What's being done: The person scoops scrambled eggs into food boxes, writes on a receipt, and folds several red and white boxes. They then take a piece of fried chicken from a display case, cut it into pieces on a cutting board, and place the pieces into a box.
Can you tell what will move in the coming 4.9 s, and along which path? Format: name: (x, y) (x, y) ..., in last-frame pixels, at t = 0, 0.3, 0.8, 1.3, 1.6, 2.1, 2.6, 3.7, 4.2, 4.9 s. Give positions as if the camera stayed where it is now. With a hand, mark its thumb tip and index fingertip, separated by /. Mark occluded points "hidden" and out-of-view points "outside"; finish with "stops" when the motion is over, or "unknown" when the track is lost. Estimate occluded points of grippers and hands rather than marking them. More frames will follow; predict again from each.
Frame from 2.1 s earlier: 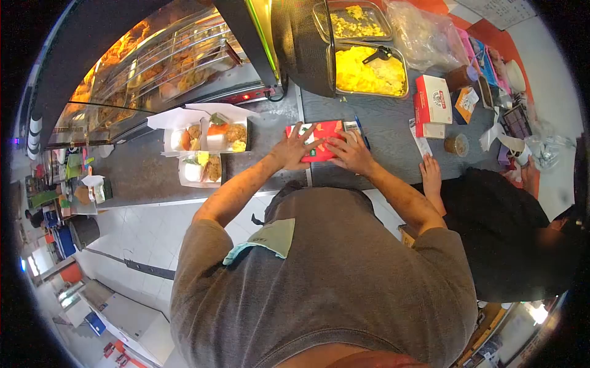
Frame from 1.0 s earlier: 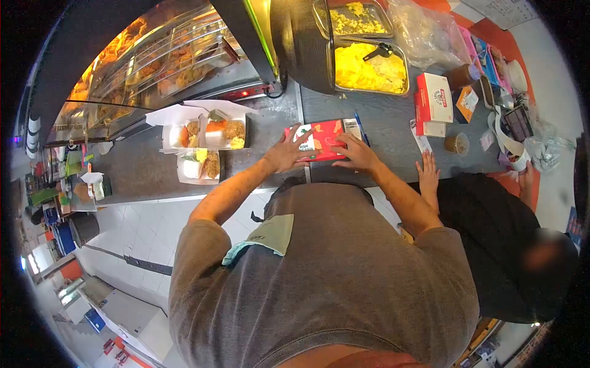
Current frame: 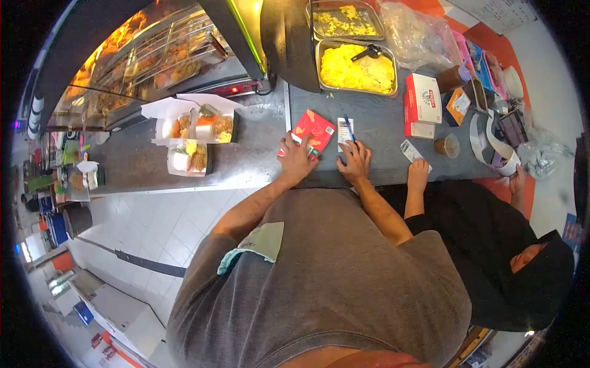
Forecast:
red and white meal box: (309, 135) (325, 123) (338, 124) (320, 132) stops
red and white meal box: (188, 159) (188, 159) (188, 159) (188, 159) (190, 163) (197, 167) (189, 166) (191, 170) (196, 165) (343, 117)
left hand: (317, 161)/(311, 136) (340, 145)/(321, 122) (355, 141)/(337, 121) (139, 156)/(134, 154) (168, 156)/(165, 148) (189, 174)/(184, 169) (162, 170)/(174, 169) (187, 190)/(192, 170) (202, 188)/(200, 169) (346, 148)/(341, 119)
right hand: (341, 157)/(343, 145) (345, 157)/(346, 145) (354, 157)/(355, 147) (223, 145)/(218, 130) (198, 175)/(189, 165) (201, 167)/(211, 151) (196, 153)/(205, 150) (210, 177)/(200, 168) (213, 181)/(209, 162) (363, 113)/(369, 107)

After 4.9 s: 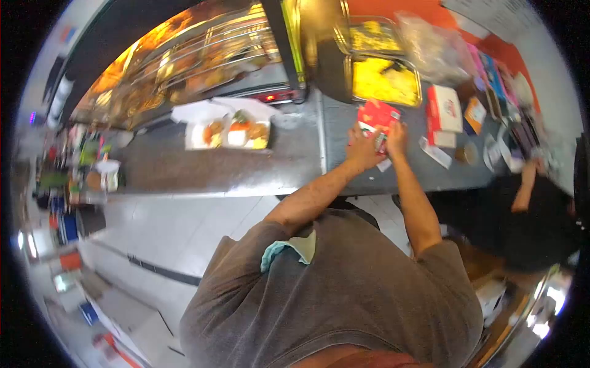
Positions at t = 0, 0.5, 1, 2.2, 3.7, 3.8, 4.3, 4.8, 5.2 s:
red and white meal box: (376, 126) (359, 133) (359, 133) (359, 133) (359, 133) (359, 133) hidden hidden hidden
red and white meal box: (248, 132) (248, 132) (278, 141) (287, 147) (381, 120) (379, 119) (382, 125) stops
red and white meal box: (206, 132) (206, 132) (206, 132) (206, 132) (206, 132) (206, 132) (199, 135) (215, 145) (227, 157)
left hand: (379, 155)/(374, 127) (224, 147)/(230, 142) (254, 141)/(238, 134) (261, 149)/(256, 139) (323, 130)/(309, 106) (240, 114)/(229, 101) (188, 119)/(188, 121) (204, 149)/(195, 149) (219, 163)/(211, 161)
right hand: (392, 123)/(396, 117) (253, 116)/(248, 92) (287, 159)/(278, 139) (305, 138)/(310, 129) (380, 126)/(400, 112) (355, 130)/(367, 115) (214, 146)/(221, 148) (229, 150)/(233, 148) (238, 154)/(244, 142)

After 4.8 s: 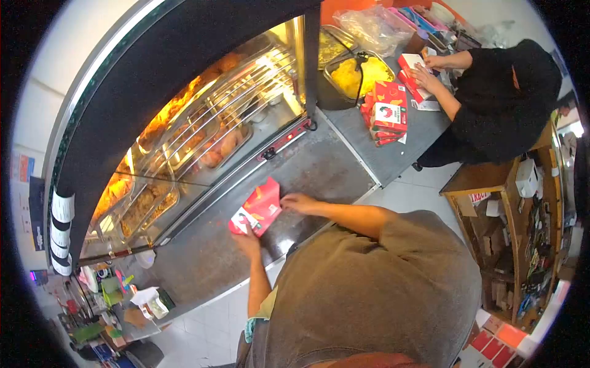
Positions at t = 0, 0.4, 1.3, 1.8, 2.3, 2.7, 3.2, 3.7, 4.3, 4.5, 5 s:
red and white meal box: (257, 210) (278, 214) (279, 217) (281, 215) (282, 214) (283, 213) (288, 208) (291, 208) (290, 211) stops
left hand: (247, 221)/(234, 227) (273, 223)/(261, 228) (261, 233)/(264, 230) (263, 232)/(268, 231) (268, 231)/(269, 231) (289, 237)/(284, 209) (299, 230)/(291, 208) (298, 232)/(295, 211) (302, 233)/(290, 211) stops
right hand: (282, 204)/(281, 201) (292, 202)/(289, 189) (281, 194)/(283, 194) (288, 195)/(285, 187) (290, 196)/(285, 189) (304, 211)/(290, 208) (308, 214)/(296, 212) (308, 211)/(298, 203) (298, 196)/(297, 190) stops

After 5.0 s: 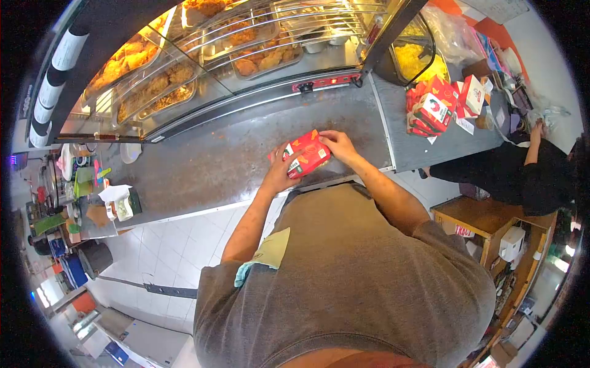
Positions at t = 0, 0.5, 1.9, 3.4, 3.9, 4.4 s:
red and white meal box: (302, 155) (308, 150) (309, 156) (453, 103) (446, 104) (452, 112)
blue pen: hidden hidden hidden hidden (434, 118) (455, 120)
left hand: (302, 179)/(303, 152) (292, 170)/(294, 140) (305, 182)/(305, 150) (452, 131)/(452, 97) (447, 106)/(437, 96) (453, 110)/(441, 100)
right hand: (320, 139)/(320, 135) (323, 141)/(321, 136) (324, 148)/(323, 134) (460, 107)/(466, 100) (433, 121)/(434, 121) (452, 129)/(455, 126)

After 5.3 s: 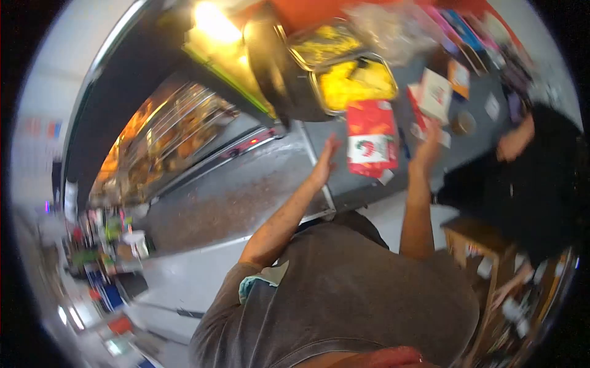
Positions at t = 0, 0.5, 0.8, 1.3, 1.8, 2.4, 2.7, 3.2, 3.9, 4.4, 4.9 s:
open meal box with green rice and chicken: (139, 246) (139, 246) (139, 246) (139, 246) (148, 245) (195, 216) (197, 221) (246, 201) (254, 190) stops
small green and orange clamshell box with fried chicken: hidden (134, 249) (134, 249) (134, 249) (134, 249) (139, 244) (152, 249) (185, 219) stops
white paper receipt: hidden hidden hidden (133, 252) (133, 252) (139, 250) (151, 256) (183, 227) stops
pair of brown paper food cartons: (126, 252) (126, 252) (126, 252) (126, 252) (126, 252) (126, 252) (126, 252) (126, 252) (126, 252) (125, 249) (154, 236)
left hand: (325, 142)/(334, 135) (220, 247)/(226, 240) (195, 288)/(199, 283) (155, 269)/(158, 265) (146, 264)/(147, 263) (142, 254)/(142, 251) (154, 260)/(155, 257) (183, 233)/(186, 229) (129, 260)/(131, 263) (122, 251)/(123, 252) (144, 240)/(148, 241)
right hand: (430, 128)/(430, 119) (202, 235)/(188, 217) (116, 248)/(106, 236) (147, 248)/(156, 245) (155, 239)/(161, 234) (213, 223)/(220, 221) (218, 226)/(222, 224) (274, 191)/(281, 187) (164, 257)/(164, 255) (141, 265)/(142, 263) (153, 245)/(161, 247)

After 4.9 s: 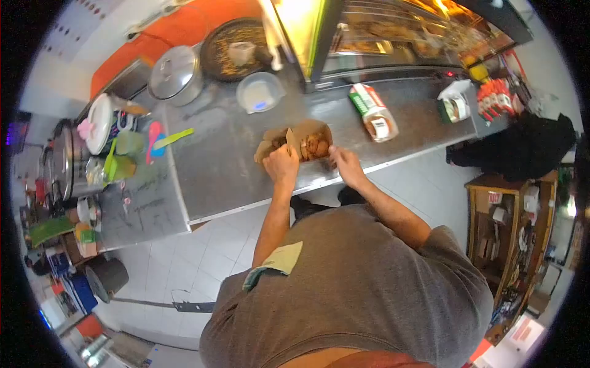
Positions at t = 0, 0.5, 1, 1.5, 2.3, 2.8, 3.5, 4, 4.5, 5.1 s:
blue pen: hidden hidden hidden hidden hidden hidden (445, 132) (432, 143) (433, 145) (412, 132)
small green and orange clamshell box with fried chicken: (377, 120) (377, 120) (381, 121) (414, 115) (417, 111) stops
white paper receipt: (380, 128) (380, 128) (389, 128) (407, 128) (415, 137) (415, 137) (416, 130) (416, 129) (417, 129) (414, 123)
pair of brown paper food cartons: (295, 144) (342, 125) (337, 127) stops
left hand: (290, 146)/(287, 152) (363, 119)/(354, 122) (399, 139)/(390, 132) (410, 130)/(403, 120) (417, 141)/(412, 132) (416, 143)/(411, 132) (418, 143)/(413, 132) (417, 143)/(413, 132) (417, 143)/(413, 131) (381, 149)/(372, 150)
right hand: (333, 149)/(334, 158) (395, 131)/(393, 132) (399, 128)/(397, 129) (431, 124)/(429, 126) (494, 125)/(493, 127) (493, 118)/(492, 116) (442, 127)/(437, 127) (425, 135)/(427, 139) (424, 136)/(428, 141) (414, 137)/(414, 128)

